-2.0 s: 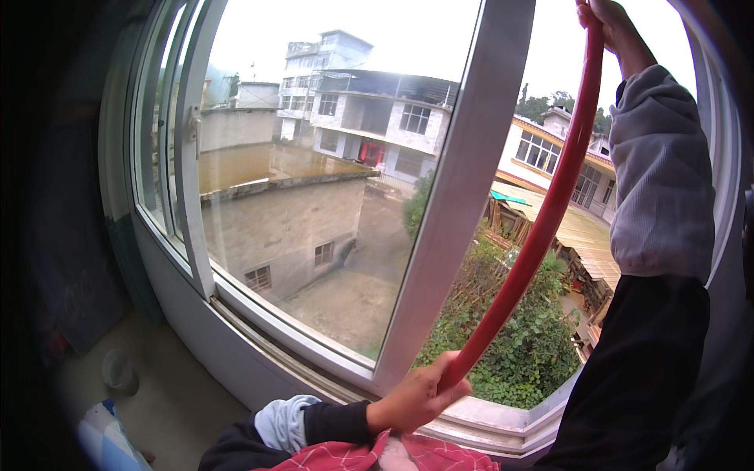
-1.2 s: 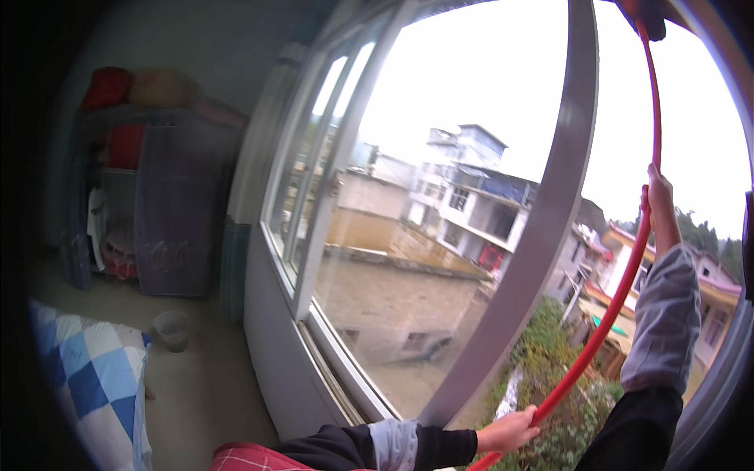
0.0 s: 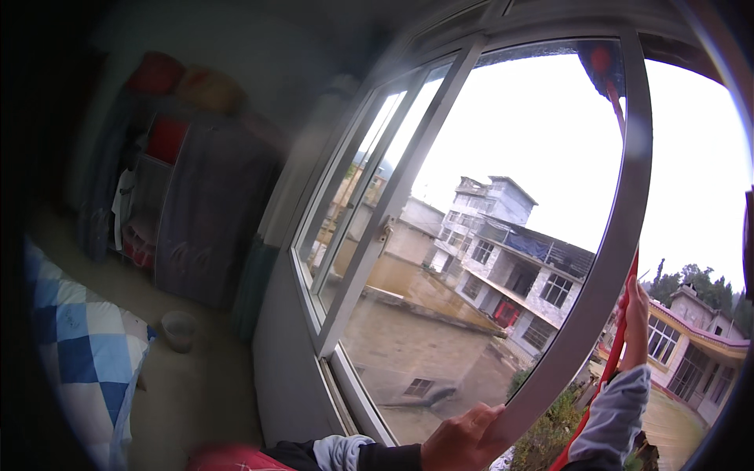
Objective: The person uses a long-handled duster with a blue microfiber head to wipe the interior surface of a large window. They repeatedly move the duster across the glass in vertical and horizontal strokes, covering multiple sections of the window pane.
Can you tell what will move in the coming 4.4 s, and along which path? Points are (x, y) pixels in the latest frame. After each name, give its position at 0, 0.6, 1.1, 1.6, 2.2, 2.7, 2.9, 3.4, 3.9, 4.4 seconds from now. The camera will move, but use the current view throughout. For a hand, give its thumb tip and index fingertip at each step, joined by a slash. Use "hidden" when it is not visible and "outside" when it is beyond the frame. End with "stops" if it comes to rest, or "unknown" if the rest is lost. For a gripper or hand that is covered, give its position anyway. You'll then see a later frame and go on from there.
red long-handled duster with blue microfiber head: (634, 265) (514, 214) (485, 223) (479, 245) (467, 269) (475, 236) (449, 281) (404, 365) (397, 384) (460, 292)
left hand: (500, 440)/(505, 412) (461, 449)/(463, 444) (353, 434)/(354, 431) (325, 459)/(324, 455) (346, 445)/(344, 445) (291, 441)/(290, 441) (307, 454)/(306, 453) (325, 464)/(324, 464) (322, 462)/(320, 462) (332, 459)/(332, 457)
right hand: (634, 276)/(622, 282) (517, 292)/(516, 294) (481, 258)/(489, 265) (473, 298)/(476, 298) (479, 402)/(481, 403) (476, 296)/(480, 295) (453, 359)/(459, 357) (441, 452)/(447, 454) (446, 463)/(448, 462) (485, 398)/(490, 398)

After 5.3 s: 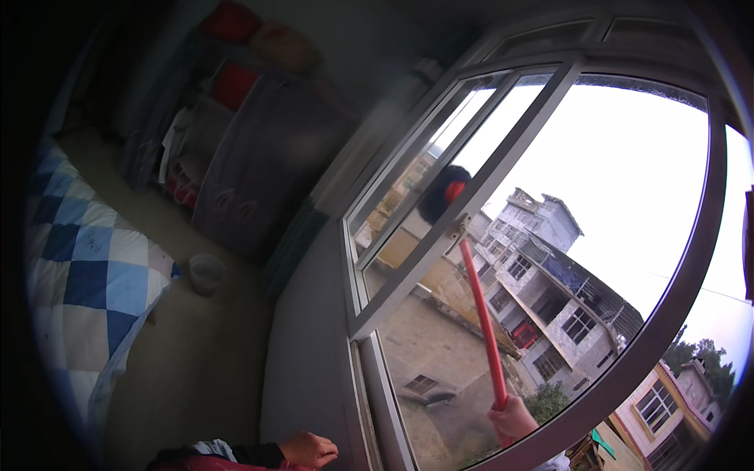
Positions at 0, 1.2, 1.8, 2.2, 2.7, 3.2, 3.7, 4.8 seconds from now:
red long-handled duster with blue microfiber head: (485, 320) (584, 244) (631, 305) (611, 276) (555, 257) (482, 338) (431, 383) (480, 367)
left hand: (335, 458)/(335, 455) (300, 429)/(299, 428) (331, 447)/(329, 445) (323, 451)/(320, 449) (303, 446)/(300, 444) (330, 449)/(328, 447) (342, 461)/(341, 459) (325, 454)/(323, 452)
right hand: (491, 413)/(495, 413) (567, 324)/(569, 323) (557, 470)/(562, 461) (579, 366)/(582, 363) (538, 306)/(542, 304) (478, 441)/(481, 440) outside outside

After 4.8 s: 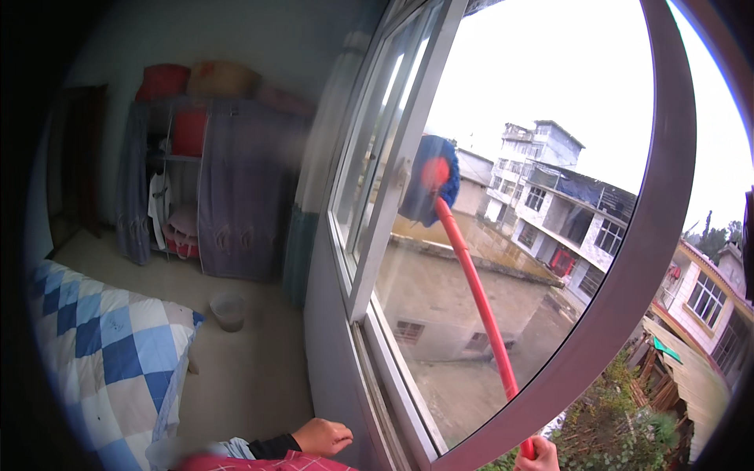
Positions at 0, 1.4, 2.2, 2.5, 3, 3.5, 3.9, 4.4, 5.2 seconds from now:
red long-handled duster with blue microfiber head: (487, 312) (538, 192) (453, 342) (478, 276) (581, 172) (468, 366) (505, 300) (610, 137) (687, 208)
left hand: (350, 441)/(350, 439) (340, 438)/(339, 436) (346, 440)/(345, 438) (342, 432)/(340, 429) (322, 446)/(322, 444) (352, 463)/(350, 460) (351, 455)/(349, 452) stops
right hand: (515, 461)/(516, 450) (548, 298)/(554, 296) (496, 436)/(501, 432) (503, 384)/(506, 379) (576, 247)/(581, 242) (518, 454)/(520, 458) (535, 420)/(535, 413) (609, 187)/(611, 190) (669, 271)/(672, 269)

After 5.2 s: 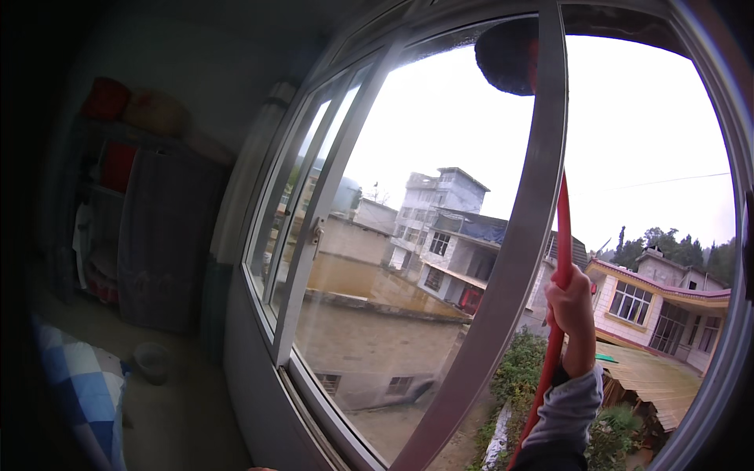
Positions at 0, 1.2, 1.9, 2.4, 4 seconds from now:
red long-handled duster with blue microfiber head: (564, 235) (478, 306) (513, 221) (528, 208) (454, 292)
right hand: (553, 286)/(555, 284) (445, 452)/(446, 448) (498, 325)/(495, 322) (497, 279)/(502, 277) (446, 367)/(450, 364)

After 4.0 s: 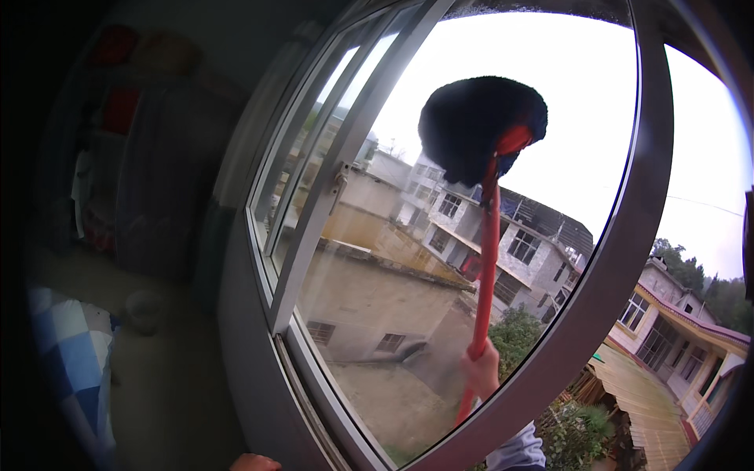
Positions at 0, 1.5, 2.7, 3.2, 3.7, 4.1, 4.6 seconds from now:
red long-handled duster with blue microfiber head: (488, 271) (383, 392) (417, 389) (407, 402) (417, 407) (414, 402) (479, 342)
left hand: (277, 470)/(279, 466) outside outside outside outside (327, 470)/(328, 464) outside/(329, 465)
right hand: (466, 354)/(472, 352) (430, 460)/(433, 455) outside outside outside outside (490, 427)/(488, 435)

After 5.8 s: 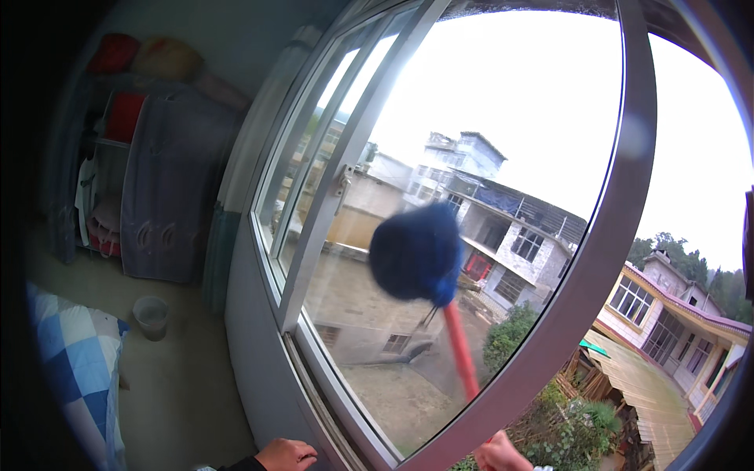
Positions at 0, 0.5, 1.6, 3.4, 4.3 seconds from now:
red long-handled duster with blue microfiber head: (458, 341) (522, 285) (485, 210) (394, 390) (405, 425)
left hand: (315, 460)/(315, 456) (306, 466)/(306, 462) (279, 453)/(278, 450) outside/(282, 470) outside/(283, 468)
right hand: (469, 436)/(469, 435) (495, 411)/(497, 411) (471, 269)/(479, 270) (396, 433)/(398, 435) (390, 445)/(394, 447)

